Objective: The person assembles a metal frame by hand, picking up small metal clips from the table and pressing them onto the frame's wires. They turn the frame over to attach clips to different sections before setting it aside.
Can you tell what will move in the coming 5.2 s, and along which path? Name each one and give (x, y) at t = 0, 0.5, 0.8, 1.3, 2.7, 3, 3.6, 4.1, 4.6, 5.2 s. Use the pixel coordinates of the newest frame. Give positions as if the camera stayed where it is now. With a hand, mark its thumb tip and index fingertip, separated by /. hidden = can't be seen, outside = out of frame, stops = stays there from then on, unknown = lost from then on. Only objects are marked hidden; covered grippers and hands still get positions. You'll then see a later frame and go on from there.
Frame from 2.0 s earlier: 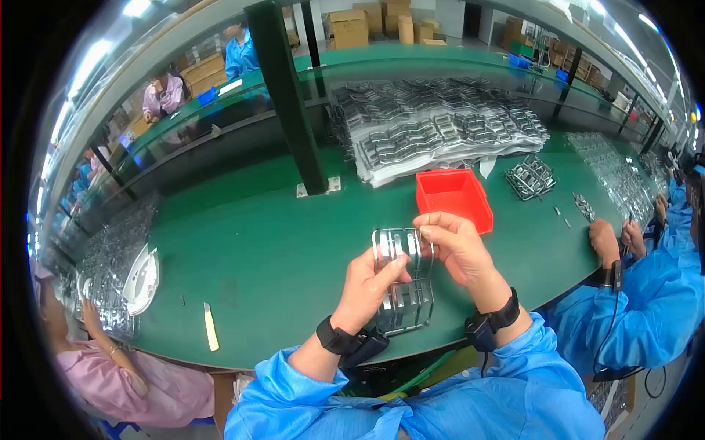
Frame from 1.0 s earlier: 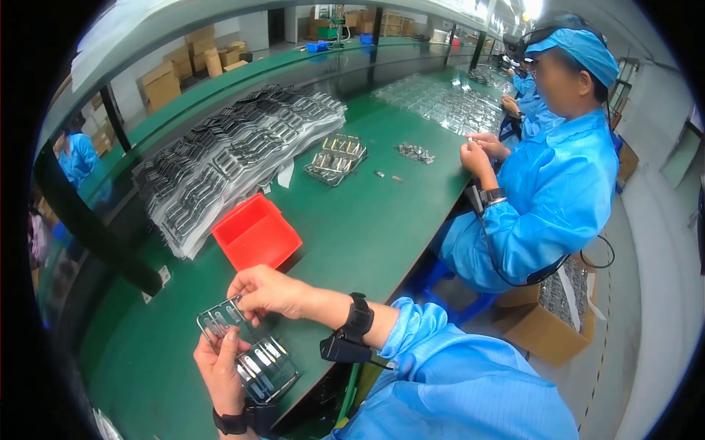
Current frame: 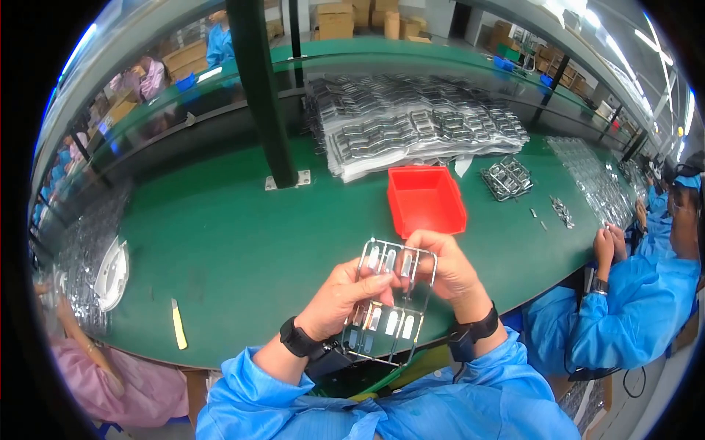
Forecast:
chrome wire frame: (388, 302) (379, 286) (373, 293) (389, 295) (384, 297) (388, 306) (386, 328) (379, 317) (392, 303) (392, 304)
small silver clip: (413, 245) (418, 244) (508, 236) hidden hidden hidden hidden hidden hidden hidden
small silver clip: hidden hidden hidden hidden (406, 261) (412, 268) (420, 295) hidden hidden hidden
left hand: (387, 275)/(396, 278) (370, 254)/(378, 260) (363, 264)/(370, 268) (387, 265)/(390, 269) (384, 272)/(389, 272) (385, 280)/(394, 281) (387, 307)/(389, 309) (385, 292)/(386, 297) (397, 281)/(401, 283) (401, 283)/(407, 286)
right hand: (414, 257)/(404, 254) (435, 248)/(420, 236) (511, 233)/(511, 232) (544, 221)/(550, 215) (426, 249)/(395, 245) (428, 264)/(397, 263) (431, 296)/(410, 297) (507, 228)/(506, 225) (519, 226)/(521, 212) (401, 264)/(406, 259)

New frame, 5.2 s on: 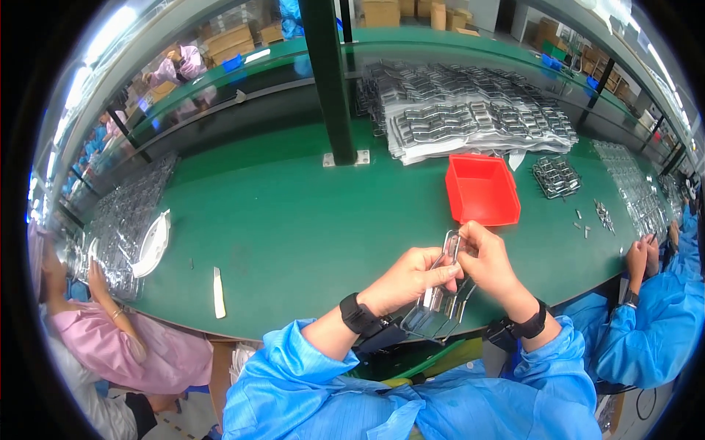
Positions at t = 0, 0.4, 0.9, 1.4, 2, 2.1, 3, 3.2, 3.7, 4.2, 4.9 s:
chrome wire frame: (443, 288) (448, 293) (447, 290) (444, 287) (443, 285) (444, 287) (446, 295) (450, 298) (454, 298) (449, 292) (437, 236)
small silver clip: hidden (468, 252) (467, 250) (467, 247) (575, 214) (573, 212) hidden hidden hidden hidden hidden
small silver clip: hidden hidden (455, 250) (452, 244) (447, 245) (449, 246) (458, 251) (467, 259) (476, 254) (576, 215) hidden
left hand: (456, 267)/(460, 271) (458, 275)/(463, 281) (456, 274)/(459, 278) (452, 266)/(454, 272) (445, 267)/(448, 269) (445, 265)/(448, 268) (455, 265)/(461, 271) (455, 269)/(462, 275) (456, 271)/(459, 281) (445, 262)/(448, 272) (431, 234)/(430, 220)
right hand: (455, 250)/(460, 246) (473, 241)/(462, 246) (466, 258)/(467, 245) (475, 235)/(467, 238) (570, 227)/(571, 224) (570, 227)/(570, 224) (459, 250)/(451, 251) (477, 240)/(463, 250) (478, 258)/(472, 253) (564, 228)/(565, 227) (463, 266)/(457, 265)

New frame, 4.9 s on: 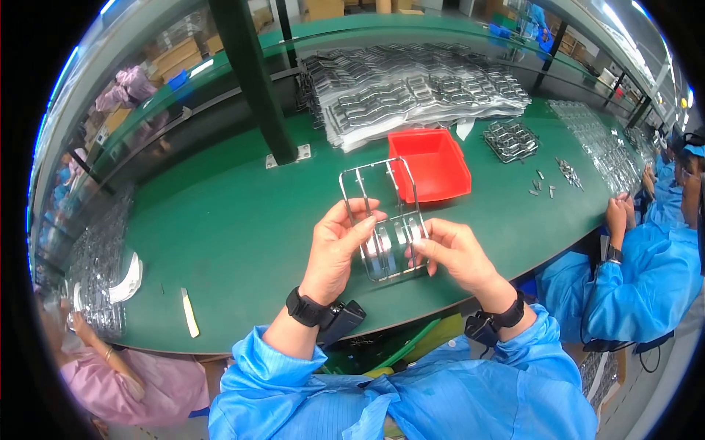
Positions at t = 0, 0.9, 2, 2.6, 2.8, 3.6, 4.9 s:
chrome wire frame: (383, 219) (400, 203) (409, 207) (402, 207) (398, 203) (390, 206) (425, 210)
small silver clip: (416, 235) (417, 233) (432, 228) (424, 225) (411, 223) (531, 194) hidden
small silver clip: hidden hidden (414, 225) (410, 224) hidden hidden (429, 233)
left hand: (374, 218)/(374, 203) (393, 237)/(403, 241) (404, 250)/(407, 251) (401, 244)/(402, 244) (398, 243)/(397, 239) (388, 233)/(391, 234) (405, 244)/(411, 248)
right hand: (416, 245)/(411, 245) (417, 229)/(426, 203) (437, 216)/(424, 216) (433, 219)/(439, 212) (418, 224)/(428, 227) (531, 203)/(535, 192) (453, 230)/(437, 217)

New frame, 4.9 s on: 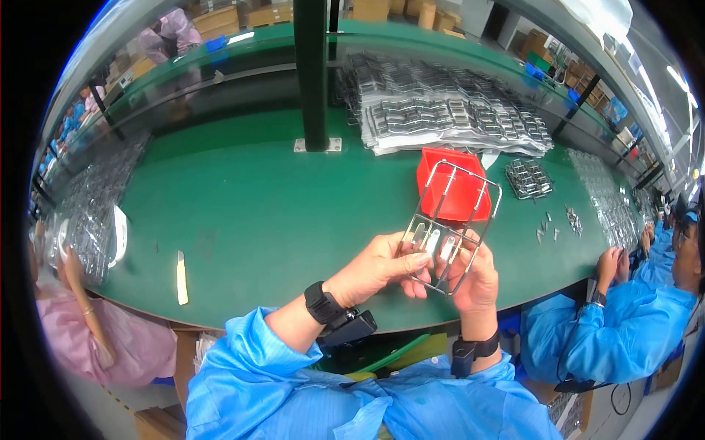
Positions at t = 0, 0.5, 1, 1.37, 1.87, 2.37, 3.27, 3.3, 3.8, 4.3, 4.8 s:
chrome wire frame: (449, 227) (452, 230) (445, 235) (441, 232) (439, 228) (416, 210) (438, 229) (442, 231) stops
small silver clip: (447, 249) (447, 254) (437, 255) (438, 256) (433, 257) (453, 246) hidden hidden hidden hidden hidden
left hand: (426, 254)/(428, 259) (426, 264)/(429, 259) (424, 268)/(427, 265) (422, 253)/(425, 261) (422, 252)/(422, 258) (401, 225)/(407, 232) (419, 253)/(423, 257) (420, 254)/(425, 258) (425, 261)/(427, 262) (435, 260)/(431, 264) (443, 256)/(434, 264)
right hand: (470, 250)/(457, 235) (451, 247)/(453, 240) (443, 243)/(441, 236) (451, 252)/(445, 237) (438, 246)/(439, 249) (459, 247)/(445, 236) (461, 249)/(460, 238) (456, 249)/(454, 237) (438, 243)/(441, 231) (455, 241)/(453, 227) (453, 236)/(450, 226)

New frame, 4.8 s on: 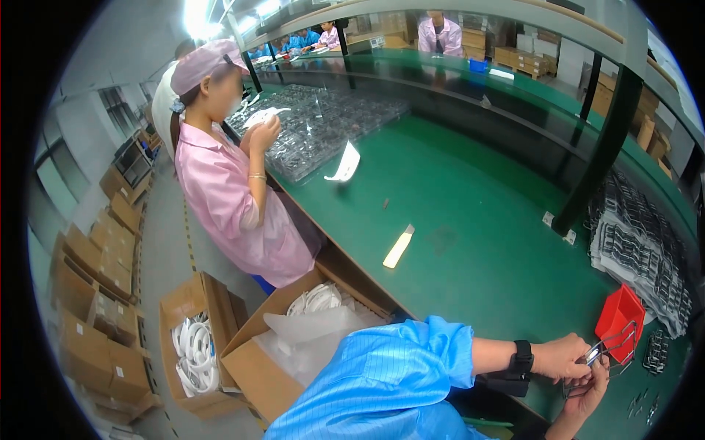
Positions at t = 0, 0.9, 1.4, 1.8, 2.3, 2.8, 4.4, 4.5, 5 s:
chrome wire frame: (600, 354) (586, 357) (593, 350) (588, 348) (578, 358) (582, 359) (589, 378) (579, 388) (579, 373)
left hand: (590, 370)/(579, 372) (590, 344)/(582, 355) (587, 349)/(590, 344) (573, 360)/(584, 343) (579, 345)/(579, 345) (580, 346)/(582, 342) (583, 348)/(579, 353) (579, 356)/(576, 360) (574, 365)/(569, 368)
right hand: (599, 361)/(601, 353) (585, 369)/(590, 359) (590, 353)/(591, 352) (582, 355)/(575, 358) (582, 365)/(586, 360) (608, 365)/(601, 367) (623, 391)/(612, 375) (599, 382)/(593, 371) (573, 373)/(576, 362)

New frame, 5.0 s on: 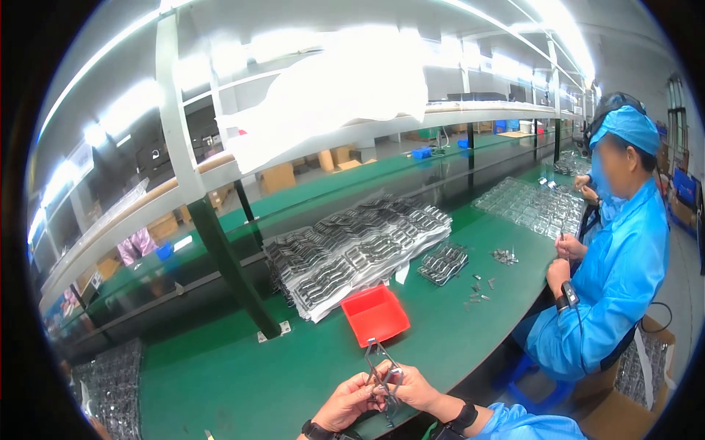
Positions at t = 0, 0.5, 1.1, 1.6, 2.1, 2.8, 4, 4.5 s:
chrome wire frame: (384, 379) (393, 385) (388, 382) (377, 347) (368, 345) (370, 341) (357, 341) (385, 348)
left hand: (370, 384)/(375, 386) (360, 380)/(359, 384) (346, 372)/(355, 376) (363, 373)/(358, 370) (366, 376)/(365, 375) (355, 370)/(360, 367) (354, 373)/(351, 372) (369, 380)/(369, 359)
right hand: (378, 387)/(373, 379) (401, 383)/(407, 378) (473, 287)/(469, 283) (399, 379)/(394, 372) (390, 372)/(390, 370) (404, 355)/(397, 359) (467, 304)/(469, 301) (390, 371)/(382, 365)

